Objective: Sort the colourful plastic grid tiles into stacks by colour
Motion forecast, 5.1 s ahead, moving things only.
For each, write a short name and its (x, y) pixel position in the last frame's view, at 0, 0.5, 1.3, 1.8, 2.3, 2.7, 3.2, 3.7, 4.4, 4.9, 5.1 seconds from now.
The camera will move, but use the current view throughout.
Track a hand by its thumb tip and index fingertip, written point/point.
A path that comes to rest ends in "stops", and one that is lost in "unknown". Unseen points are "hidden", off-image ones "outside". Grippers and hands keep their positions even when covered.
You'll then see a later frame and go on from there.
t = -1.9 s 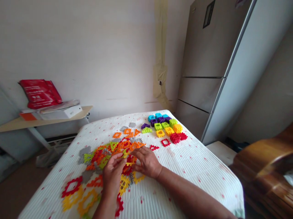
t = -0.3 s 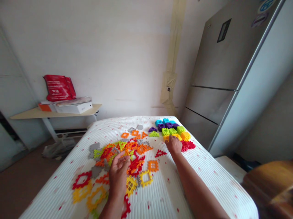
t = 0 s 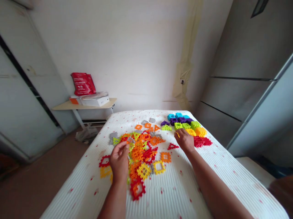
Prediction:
yellow patterned grid tile: (106, 172) (106, 172) (108, 164) (128, 152) (155, 143) (163, 147) (172, 135) (190, 129) (202, 130) hidden hidden
left hand: (128, 146)/(126, 143) (100, 172)/(101, 170) (107, 171)/(107, 168) (124, 154)/(121, 150) (154, 146)/(150, 147) (158, 147)/(159, 147) (160, 148)/(160, 146) (159, 149)/(158, 148) (159, 149)/(158, 148) (123, 166)/(124, 162) (112, 179)/(112, 175)
right hand: (176, 133)/(176, 135) (170, 149)/(169, 150) (171, 148)/(170, 151) (171, 148)/(170, 152) (170, 148)/(168, 147) (163, 152)/(165, 144) (174, 141)/(176, 133) (191, 132)/(193, 132) (190, 132)/(192, 132) (173, 148)/(172, 150) (173, 150)/(172, 152)

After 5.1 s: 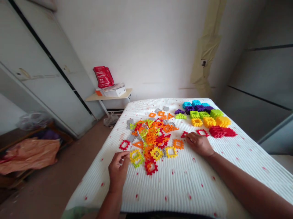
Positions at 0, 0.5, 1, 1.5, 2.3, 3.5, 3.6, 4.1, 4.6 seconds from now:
yellow square tile with arched hole: (136, 156) (137, 156) (136, 152) (137, 153) (131, 147) (168, 134) (168, 133) (197, 121) (197, 121)
lime green square frame tile: (138, 161) (138, 159) (138, 154) stops
left hand: (129, 156)/(130, 153) (135, 163)/(135, 151) (134, 156)/(134, 148) (134, 158)/(136, 149) (128, 151)/(128, 148) (165, 133)/(164, 128) (165, 133)/(164, 128) (159, 131)/(157, 127) (160, 132)/(158, 128)
right hand: (186, 138)/(185, 139) (187, 138)/(185, 139) (187, 138)/(186, 140) (187, 138)/(186, 141) (187, 138)/(186, 141) (169, 139)/(170, 132) (169, 139)/(170, 132) (193, 123)/(196, 120) (197, 122)/(200, 122)

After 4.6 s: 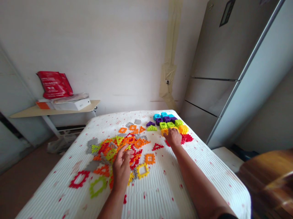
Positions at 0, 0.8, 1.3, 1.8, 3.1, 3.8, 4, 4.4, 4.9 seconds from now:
yellow window grid tile: (131, 178) (131, 178) (127, 178) (124, 162) (138, 154) (171, 128) (184, 128) stops
left hand: (129, 151)/(128, 146) (112, 162)/(113, 158) (126, 188)/(127, 176) (121, 170)/(120, 165) (133, 152)/(135, 158) (130, 151)/(134, 152) stops
right hand: (165, 133)/(168, 132) (158, 140)/(159, 142) (155, 147)/(155, 150) (155, 147)/(154, 150) (136, 163)/(139, 147) (168, 130)/(170, 125) (173, 130)/(175, 127) stops

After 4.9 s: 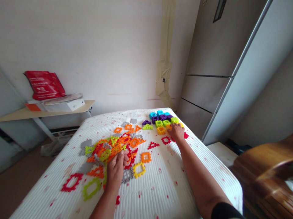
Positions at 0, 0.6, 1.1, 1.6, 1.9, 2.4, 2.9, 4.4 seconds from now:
yellow square frame tile: (139, 170) (140, 170) (133, 154) (122, 152) (123, 152) (125, 151) (127, 152) (161, 130)
left hand: (123, 152)/(127, 152) (142, 177)/(142, 170) (134, 160)/(133, 150) (118, 155)/(120, 143) (119, 154)/(121, 145) (120, 152)/(124, 154) (122, 152)/(127, 153) (120, 152)/(126, 151)
right hand: (169, 129)/(171, 127) (168, 126)/(167, 126) (165, 128)/(163, 129) (145, 145)/(142, 146) (140, 150)/(138, 151) (133, 162)/(132, 155) (127, 164)/(131, 150) (160, 131)/(164, 130)

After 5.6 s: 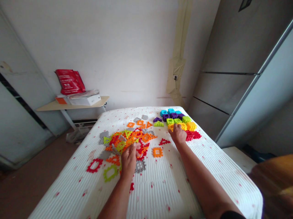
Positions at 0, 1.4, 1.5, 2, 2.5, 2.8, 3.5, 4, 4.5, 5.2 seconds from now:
orange square grid tile: (157, 152) (157, 152) (157, 152) (157, 152) (151, 147) (148, 142) (147, 141) (147, 133) hidden hidden
left hand: (135, 143)/(139, 145) (119, 144)/(120, 144) (119, 144)/(120, 144) (123, 145)/(124, 145) (141, 156)/(144, 148) (136, 153)/(139, 145) (126, 138)/(128, 136) (131, 132)/(130, 129) (125, 127)/(126, 129) (133, 133)/(132, 126)
right hand: (171, 128)/(175, 127) (158, 155)/(160, 145) (157, 155)/(160, 145) (157, 156)/(158, 145) (155, 154)/(152, 151) (150, 149)/(148, 148) (149, 146)/(150, 144) (148, 135)/(150, 133) (141, 123)/(142, 121) (138, 132)/(140, 127)

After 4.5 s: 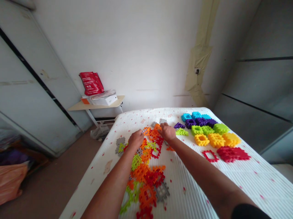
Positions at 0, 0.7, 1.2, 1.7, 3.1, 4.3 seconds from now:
left hand: (142, 134)/(143, 135) (151, 141)/(149, 133) (146, 134)/(145, 133) (146, 130)/(145, 129) (138, 142)/(141, 133) (148, 140)/(146, 131)
right hand: (159, 129)/(161, 127) (157, 141)/(159, 135) (160, 144)/(158, 146) (155, 135)/(155, 134) (151, 142)/(151, 144) (163, 131)/(165, 133)

